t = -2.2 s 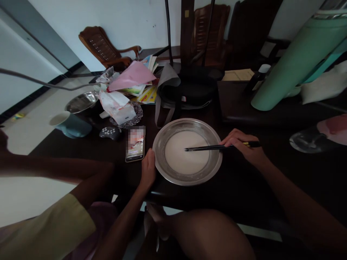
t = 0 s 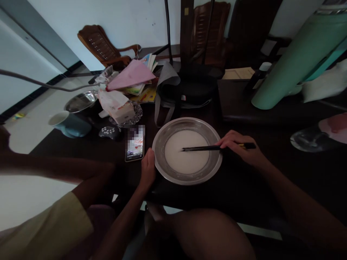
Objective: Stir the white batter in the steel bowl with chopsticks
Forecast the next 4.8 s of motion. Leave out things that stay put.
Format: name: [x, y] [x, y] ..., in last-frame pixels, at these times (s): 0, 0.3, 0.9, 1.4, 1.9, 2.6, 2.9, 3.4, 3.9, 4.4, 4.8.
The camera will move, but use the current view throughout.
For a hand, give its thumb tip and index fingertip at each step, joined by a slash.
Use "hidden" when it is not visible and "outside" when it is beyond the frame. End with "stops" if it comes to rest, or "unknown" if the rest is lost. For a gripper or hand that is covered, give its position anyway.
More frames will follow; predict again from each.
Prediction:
left hand: [153, 149]/[156, 158] [153, 149]/[155, 158] [154, 148]/[156, 158] [154, 148]/[156, 158] [153, 149]/[156, 158] [152, 149]/[155, 159] [150, 152]/[152, 163] [149, 155]/[153, 162] [152, 152]/[154, 160] [127, 148]/[126, 141] [131, 146]/[132, 142]

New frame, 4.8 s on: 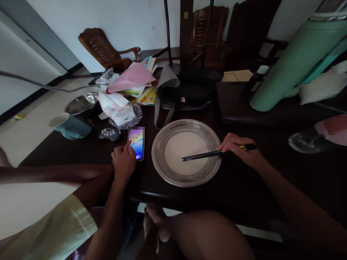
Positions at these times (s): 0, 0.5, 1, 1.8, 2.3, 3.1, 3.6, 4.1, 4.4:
pair of black chopsticks: [219, 152] [223, 150] [224, 148] [220, 150] [223, 149] [223, 146] [223, 146] [222, 151] [221, 150]
left hand: [130, 148]/[131, 144] [127, 154]/[125, 145] [132, 156]/[134, 149] [129, 143]/[131, 136] [130, 143]/[133, 137] [136, 151]/[136, 143] [133, 155]/[133, 147] [131, 158]/[126, 148] [130, 160]/[126, 149]
right hand: [225, 144]/[223, 153] [228, 141]/[225, 151] stops

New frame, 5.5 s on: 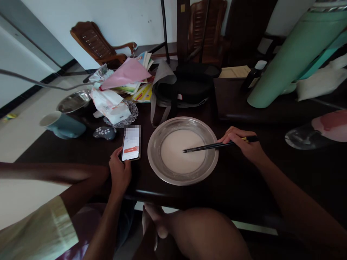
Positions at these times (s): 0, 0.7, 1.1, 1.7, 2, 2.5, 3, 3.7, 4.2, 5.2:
pair of black chopsticks: [221, 144] [220, 143] [217, 148] [220, 146] [221, 146] [215, 147] [222, 141] [221, 141] [223, 147] [227, 141]
left hand: [127, 158]/[121, 148] [121, 147]/[120, 139] [123, 144]/[124, 139] [141, 146]/[147, 139] [147, 148]/[156, 147] [148, 147]/[157, 148] [148, 149]/[156, 147] [147, 149]/[156, 145] [146, 149]/[156, 148] [147, 149]/[156, 153]
right hand: [227, 135]/[222, 146] [226, 134]/[222, 145] [224, 138]/[221, 148] [225, 136]/[221, 147] [226, 135]/[222, 147] [225, 138]/[219, 148] [228, 126]/[225, 137] [228, 135]/[223, 136] [236, 131]/[231, 145] [235, 130]/[239, 133]

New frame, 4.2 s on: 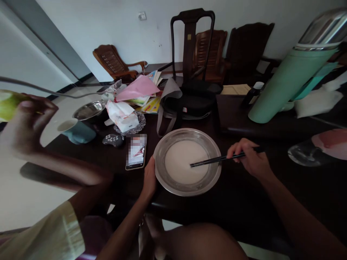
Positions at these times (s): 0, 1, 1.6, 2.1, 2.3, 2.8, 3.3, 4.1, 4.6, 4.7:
pair of black chopsticks: [227, 157] [231, 152] [222, 153] [222, 162] [223, 154] [220, 162] [218, 156] [225, 158] [217, 156] [224, 156]
right hand: [239, 143]/[235, 156] [238, 142]/[241, 145] [233, 145]/[230, 156] [231, 146]/[228, 160] [234, 143]/[229, 155] [230, 148]/[227, 160] [228, 150]/[225, 159] [234, 145]/[229, 158] [228, 151]/[223, 159] [233, 146]/[227, 157]

